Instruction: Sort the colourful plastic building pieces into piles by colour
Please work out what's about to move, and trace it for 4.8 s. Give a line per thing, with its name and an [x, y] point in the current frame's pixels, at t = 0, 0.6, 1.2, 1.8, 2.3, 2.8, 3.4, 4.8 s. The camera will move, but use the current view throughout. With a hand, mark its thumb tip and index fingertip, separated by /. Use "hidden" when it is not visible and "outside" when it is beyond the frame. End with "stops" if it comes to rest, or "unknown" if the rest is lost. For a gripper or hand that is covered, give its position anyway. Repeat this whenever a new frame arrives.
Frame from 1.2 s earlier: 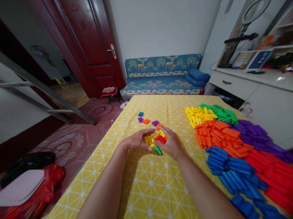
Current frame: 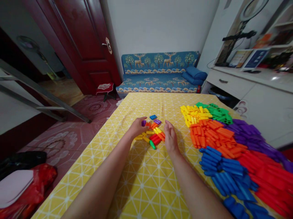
blue building piece: [153, 117] [154, 119] [159, 130] [166, 128] hidden hidden hidden hidden
handful of yellow pieces: [143, 136] [143, 136] [143, 136] [143, 136] [143, 136] [147, 132] [151, 128] [150, 131]
left hand: [150, 127]/[148, 118] [153, 121]/[157, 118] [157, 131]/[160, 128] [164, 143]/[166, 143] [161, 140]/[164, 141] [155, 132]/[157, 133] [149, 132]/[151, 126] [144, 124]/[147, 121]
right hand: [167, 124]/[166, 120] [167, 125]/[163, 122] [159, 129]/[158, 123] [167, 127]/[167, 125] [223, 161]/[221, 159] [223, 165]/[219, 161] [158, 128]/[155, 121] [159, 126]/[158, 121]

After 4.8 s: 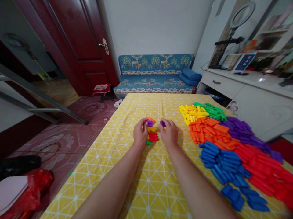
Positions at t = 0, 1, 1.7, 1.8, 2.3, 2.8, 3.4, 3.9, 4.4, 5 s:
purple building piece: [150, 123] [227, 104] hidden hidden hidden hidden hidden hidden hidden hidden
purple building piece: [163, 123] [219, 103] hidden hidden hidden hidden hidden hidden hidden hidden
red building piece: [153, 136] [153, 136] [154, 135] [156, 136] [157, 131] [162, 131] [255, 141] hidden hidden hidden
handful of yellow pieces: [152, 129] [152, 129] [154, 130] [154, 131] [155, 139] stops
left hand: [147, 123]/[149, 120] [150, 123]/[151, 120] [161, 134]/[157, 125] [162, 141]/[160, 128] [157, 133]/[156, 134] [156, 133]/[154, 135] [155, 133]/[155, 132] [154, 132]/[155, 132] [144, 121]/[146, 119] [140, 119]/[143, 117]
right hand: [160, 125]/[160, 120] [218, 102]/[220, 102] [162, 141]/[161, 125] [160, 142]/[158, 126] [158, 133]/[157, 129] [164, 132]/[163, 130] [261, 138]/[262, 136] [242, 137]/[240, 136] [154, 125]/[158, 118] [157, 124]/[154, 122]

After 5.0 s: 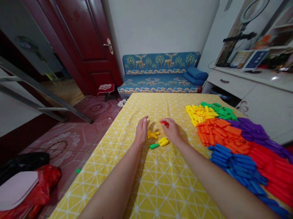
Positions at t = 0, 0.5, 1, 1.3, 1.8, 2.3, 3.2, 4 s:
handful of orange pieces: [165, 123] [173, 142] [168, 139] [169, 138] [218, 123] hidden hidden hidden
handful of yellow pieces: [157, 138] [157, 138] [160, 140] [161, 139] [156, 132] [157, 133] [161, 135] [161, 135]
pile of colourful building pieces: [236, 146] [236, 146] [236, 146] [236, 146] [236, 146] [236, 146] [236, 146] [248, 149]
left hand: [145, 119]/[148, 117] [146, 119]/[150, 119] [167, 138]/[167, 132] [169, 144]/[169, 132] [161, 134]/[163, 130] [162, 136]/[164, 130] [154, 125]/[156, 120] [213, 152]/[202, 132]
right hand: [163, 125]/[160, 123] [171, 148]/[178, 135] [169, 144]/[167, 136] [169, 141]/[170, 133] [210, 124]/[215, 116] unknown

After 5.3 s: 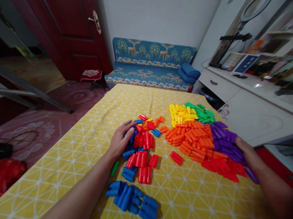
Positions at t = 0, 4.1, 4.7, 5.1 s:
pile of colourful building pieces: [183, 146] [140, 153] [128, 136] [137, 131]
left hand: [133, 129]/[136, 124] [119, 123]/[123, 118] [107, 117]/[116, 114] [104, 118]/[108, 113]

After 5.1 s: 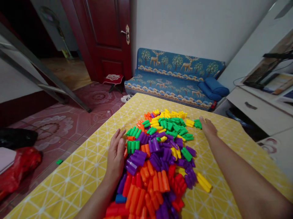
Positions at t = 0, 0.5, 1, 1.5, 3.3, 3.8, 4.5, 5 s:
pile of colourful building pieces: [156, 159] [154, 159] [149, 170] [148, 173] [126, 177] [122, 186] [120, 187] [127, 171]
left hand: [123, 139]/[127, 131] [126, 140]/[128, 130] [121, 137]/[124, 129] [118, 136]/[124, 129] [99, 137]/[109, 130] stops

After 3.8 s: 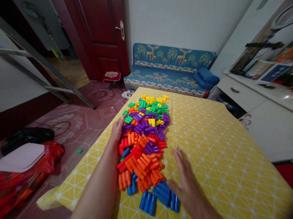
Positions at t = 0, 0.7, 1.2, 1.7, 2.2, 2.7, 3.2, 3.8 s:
pile of colourful building pieces: [144, 143] [143, 144] [144, 140] [143, 140] [144, 142] [142, 139] [144, 138] [160, 140]
left hand: [124, 116]/[128, 114] [124, 117]/[128, 114] [125, 117]/[127, 115] [124, 117]/[127, 114] [125, 117]/[127, 115] [114, 111]/[119, 109] unknown
right hand: [166, 177]/[175, 151] [151, 152]/[154, 128] [164, 115]/[168, 110] [170, 140]/[172, 127] [168, 148]/[172, 138] [169, 121]/[170, 116] [162, 122]/[165, 114] [180, 117]/[177, 112]

